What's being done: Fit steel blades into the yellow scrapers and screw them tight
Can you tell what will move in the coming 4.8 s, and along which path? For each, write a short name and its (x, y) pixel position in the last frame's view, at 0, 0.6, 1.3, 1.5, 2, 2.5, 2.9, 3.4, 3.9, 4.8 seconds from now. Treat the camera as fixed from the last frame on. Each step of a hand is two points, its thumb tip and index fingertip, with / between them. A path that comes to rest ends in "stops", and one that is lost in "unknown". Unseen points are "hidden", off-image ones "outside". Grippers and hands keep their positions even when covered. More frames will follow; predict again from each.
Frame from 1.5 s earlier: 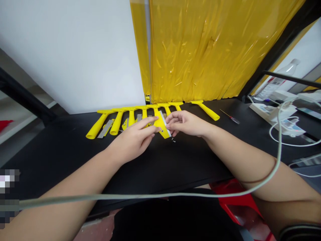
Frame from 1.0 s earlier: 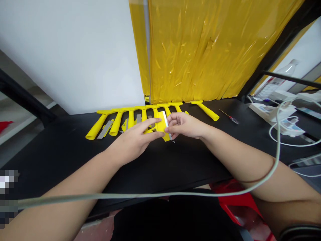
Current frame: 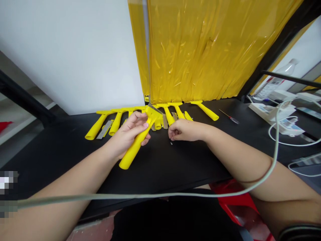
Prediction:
small red-handled screwdriver: (229, 116) (229, 116) (229, 116) (229, 116) (229, 116) (230, 110) (193, 105) (169, 117) (170, 118) (168, 119)
right hand: (174, 139)/(172, 141) (162, 125)/(165, 125) (162, 129)/(167, 123) (161, 131)/(167, 122) (224, 98)/(225, 99) (227, 111)/(228, 111) (192, 114)/(190, 108) (175, 121)/(169, 120) (174, 122)/(169, 121) (168, 124)/(172, 119)

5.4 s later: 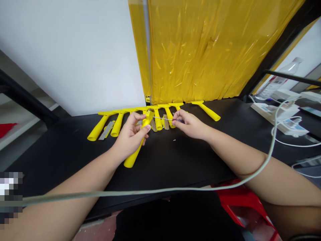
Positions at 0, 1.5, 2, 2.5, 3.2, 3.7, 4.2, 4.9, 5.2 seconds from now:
yellow scraper with fitted blade: (139, 139) (139, 138) (139, 138) (138, 137) (139, 139) (142, 142) (144, 148) (138, 138) (138, 138)
small red-handled screwdriver: (169, 119) (169, 119) (170, 119) (174, 127) (177, 121) (161, 116) (164, 120) (165, 116) (164, 117)
tiny silver screw: (175, 140) (175, 140) (175, 140) (175, 140) (173, 126) (157, 122) (159, 127) hidden hidden
left hand: (152, 127)/(142, 122) (152, 126)/(140, 122) (152, 126)/(141, 123) (150, 124)/(140, 117) (151, 124)/(148, 119) (157, 130)/(151, 125) (161, 135)/(154, 130) (147, 122)/(140, 118) (149, 122)/(142, 118)
right hand: (170, 124)/(174, 121) (170, 120)/(175, 127) (169, 121)/(179, 128) (178, 132)/(176, 135) (172, 129)/(175, 127) (158, 123)/(158, 122) (159, 129)/(163, 122) (170, 120)/(168, 118) (169, 121)/(167, 119)

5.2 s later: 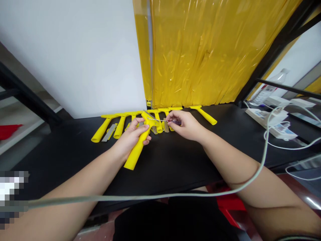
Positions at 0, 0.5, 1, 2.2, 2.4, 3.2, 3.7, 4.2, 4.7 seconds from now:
small red-handled screwdriver: (166, 120) (166, 120) (166, 119) (164, 120) (165, 120) (163, 121) (163, 122) (164, 122) (173, 120)
left hand: (151, 125)/(144, 121) (151, 125)/(144, 121) (153, 126)/(144, 122) (150, 126)/(143, 123) (151, 127)/(143, 123) (150, 128)/(142, 122) (149, 127)/(143, 122) (149, 126)/(142, 120) (142, 128)/(143, 120)
right hand: (169, 124)/(168, 123) (170, 124)/(168, 122) (170, 121)/(167, 121) (165, 124)/(167, 121) (167, 117)/(170, 127) (162, 121)/(169, 126) (162, 123)/(169, 129) (160, 122)/(172, 129) (176, 126)/(174, 128)

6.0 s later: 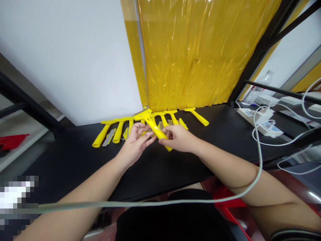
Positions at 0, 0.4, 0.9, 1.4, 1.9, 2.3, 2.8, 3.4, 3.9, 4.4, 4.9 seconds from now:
yellow scraper with fitted blade: (155, 129) (186, 116) (183, 118) (185, 118) (180, 118) stops
small red-handled screwdriver: (163, 135) (195, 114) (191, 116) (191, 118) (189, 110) (174, 119) (179, 115) (169, 132) (197, 101) (218, 117) (219, 119)
yellow scraper handle without blade: (174, 119) (174, 119) (174, 119) (174, 119) (174, 119) (171, 119) (172, 117) (149, 125) (143, 140) (144, 146) (143, 147)
left hand: (151, 133)/(144, 129) (154, 136)/(151, 136) (155, 142)/(152, 140) (156, 142)/(152, 142) (155, 142)/(151, 142) (153, 141)/(150, 140) (152, 140)/(149, 139) (151, 132)/(152, 127) (152, 137)/(149, 138) (154, 149)/(142, 148) (154, 149)/(145, 149)
right hand: (160, 141)/(167, 140) (188, 118)/(190, 120) (186, 121)/(189, 121) (187, 121)/(190, 121) (184, 116)/(187, 115) (172, 124)/(177, 119) (176, 119)/(178, 117) (163, 138)/(163, 132) (196, 106)/(193, 103) (214, 115)/(217, 117) (188, 119)/(185, 119)

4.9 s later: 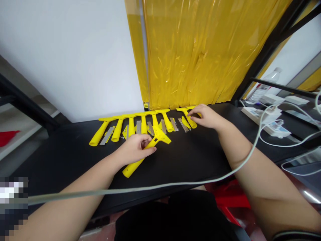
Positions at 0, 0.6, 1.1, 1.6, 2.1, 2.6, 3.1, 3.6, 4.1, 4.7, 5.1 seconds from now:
steel blade: (183, 126) (182, 126) (183, 135) (168, 152) (166, 154) stops
yellow clamp plate: (186, 123) (186, 124) (188, 135) (173, 150) stops
right hand: (191, 118)/(187, 118) (184, 127)/(180, 124) (184, 136)/(181, 133) (168, 151)/(170, 149) (188, 120)/(184, 119) (180, 120)/(177, 120) (176, 119)/(174, 121) (177, 121)/(174, 123) (182, 119)/(178, 120) (189, 124)/(186, 122) (189, 124)/(187, 122)

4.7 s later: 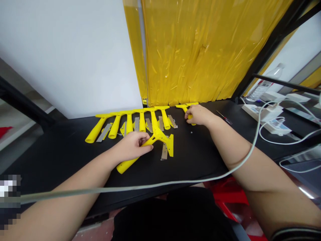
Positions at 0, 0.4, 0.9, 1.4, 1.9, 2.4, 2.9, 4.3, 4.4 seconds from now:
tiny silver screw: (191, 133) (191, 133) (191, 133) (191, 133) (183, 133) (176, 140) (176, 140) hidden hidden
right hand: (188, 121)/(186, 119) (189, 121)/(187, 119) (189, 120)/(187, 120) (191, 127)/(190, 127) (189, 136)/(186, 136) (187, 119)/(186, 115) (189, 120)/(187, 116) (178, 139)/(176, 140) (175, 142)/(170, 140)

